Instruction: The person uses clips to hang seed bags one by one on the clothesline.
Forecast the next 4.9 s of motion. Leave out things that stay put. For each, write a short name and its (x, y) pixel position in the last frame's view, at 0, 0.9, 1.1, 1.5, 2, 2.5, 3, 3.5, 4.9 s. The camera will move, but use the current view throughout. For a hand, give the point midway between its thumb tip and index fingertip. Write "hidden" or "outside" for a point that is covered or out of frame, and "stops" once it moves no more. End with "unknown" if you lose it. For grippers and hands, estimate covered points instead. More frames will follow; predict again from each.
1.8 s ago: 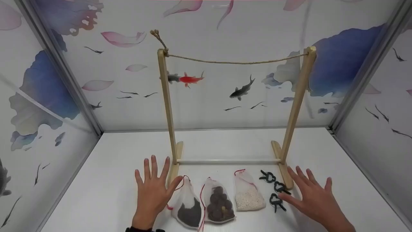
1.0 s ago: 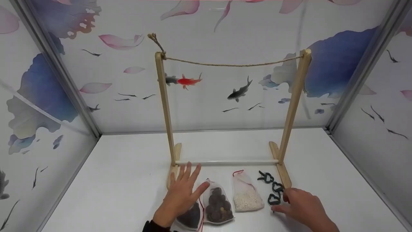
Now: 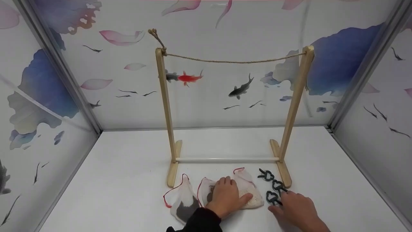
mesh bag of white seeds: (248, 191) (255, 190) (255, 189) (252, 189) (257, 169) (259, 172) (260, 173) (261, 173) (264, 171)
dark green clip: (273, 198) (273, 198) (273, 194) (274, 189) (270, 178) (267, 182) (262, 184) (260, 185) (264, 181)
left hand: (244, 189) (248, 188) (249, 187) (249, 188) (266, 178) (266, 181) (265, 185) (265, 185) (270, 184)
right hand: (279, 210) (280, 208) (281, 204) (280, 197) (278, 185) (276, 188) (273, 190) (270, 187) (267, 179)

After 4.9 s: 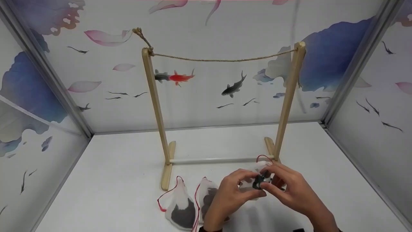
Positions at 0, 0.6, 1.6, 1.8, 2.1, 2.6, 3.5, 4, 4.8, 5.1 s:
mesh bag of white seeds: (259, 171) (257, 171) (253, 179) (252, 176) (253, 172) (261, 133) (252, 109) (253, 96) stops
dark green clip: (259, 182) (258, 179) (268, 172) (275, 169) (279, 165) (289, 101) (276, 53) (270, 63) (263, 65) (262, 66)
left hand: (265, 184) (264, 182) (254, 175) (252, 173) (254, 166) (266, 121) (256, 91) (255, 80) (252, 80) (253, 84)
right hand: (262, 179) (262, 175) (273, 173) (279, 172) (285, 166) (297, 99) (278, 44) (272, 55) (264, 62) (264, 67)

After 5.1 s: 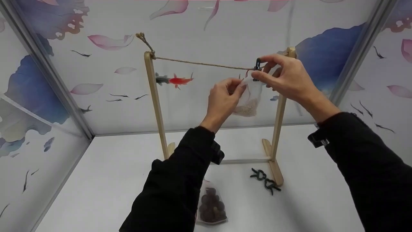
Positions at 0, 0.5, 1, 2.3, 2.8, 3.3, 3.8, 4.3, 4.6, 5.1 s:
dark green clip: (271, 184) (271, 184) (271, 184) (269, 184) (268, 185) (266, 186) (264, 185) (245, 185) (242, 187) (240, 185)
left hand: (248, 86) (244, 99) (233, 123) (238, 169) (239, 172) (238, 173) (237, 175) (242, 179) (246, 184) (247, 186)
right hand: (259, 69) (266, 82) (266, 135) (272, 186) (271, 191) (272, 193) (271, 192) (255, 190) (252, 190) (251, 188)

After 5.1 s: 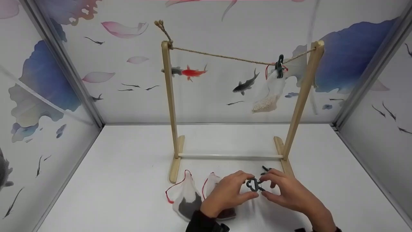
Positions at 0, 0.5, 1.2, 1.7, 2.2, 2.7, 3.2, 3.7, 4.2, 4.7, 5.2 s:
mesh bag of large brown seeds: (225, 211) (225, 211) (225, 211) (225, 211) (225, 211) (225, 211) (225, 211) (225, 211) (221, 200) stops
dark green clip: (254, 184) (252, 178) (258, 179) stops
left hand: (259, 185) (257, 179) (264, 182) (264, 182) (263, 181) (262, 181) (241, 169) (214, 172) (213, 184) stops
right hand: (263, 187) (261, 180) (266, 181) (267, 181) (268, 179) (271, 178) (272, 180) (271, 180) stops

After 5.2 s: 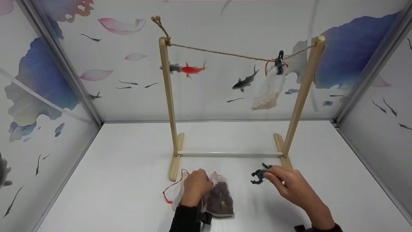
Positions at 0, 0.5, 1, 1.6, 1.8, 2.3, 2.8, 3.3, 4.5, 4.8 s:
mesh bag of large brown seeds: (219, 197) (220, 195) (221, 194) (224, 187) (228, 183) (231, 163) (234, 126) (234, 98) (233, 90) (233, 91)
dark green clip: (259, 177) (259, 176) (259, 177) (260, 176) (259, 174) (268, 157) (274, 129) (264, 73) (252, 64) (249, 63)
left hand: (211, 184) (215, 176) (216, 183) (224, 173) (228, 168) (231, 147) (230, 109) (230, 83) (229, 70) (229, 73)
right hand: (269, 179) (268, 179) (269, 179) (269, 179) (269, 177) (277, 162) (286, 137) (281, 80) (260, 63) (258, 62)

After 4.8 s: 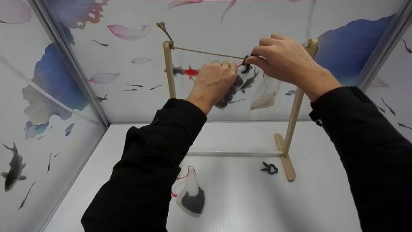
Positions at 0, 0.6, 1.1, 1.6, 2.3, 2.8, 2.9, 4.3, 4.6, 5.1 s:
mesh bag of large brown seeds: (231, 90) (230, 93) (231, 95) (238, 95) (234, 97) stops
dark green clip: (270, 168) (270, 168) (270, 168) (270, 168) (270, 168) (270, 168) (270, 168) (263, 180) (261, 183) (254, 181)
left hand: (228, 74) (228, 77) (227, 80) (231, 92) (223, 132) (221, 154) (224, 158) (239, 176) stops
right hand: (255, 63) (250, 69) (252, 74) (262, 95) (274, 140) (274, 157) (271, 159) (263, 181) (262, 185) (254, 183)

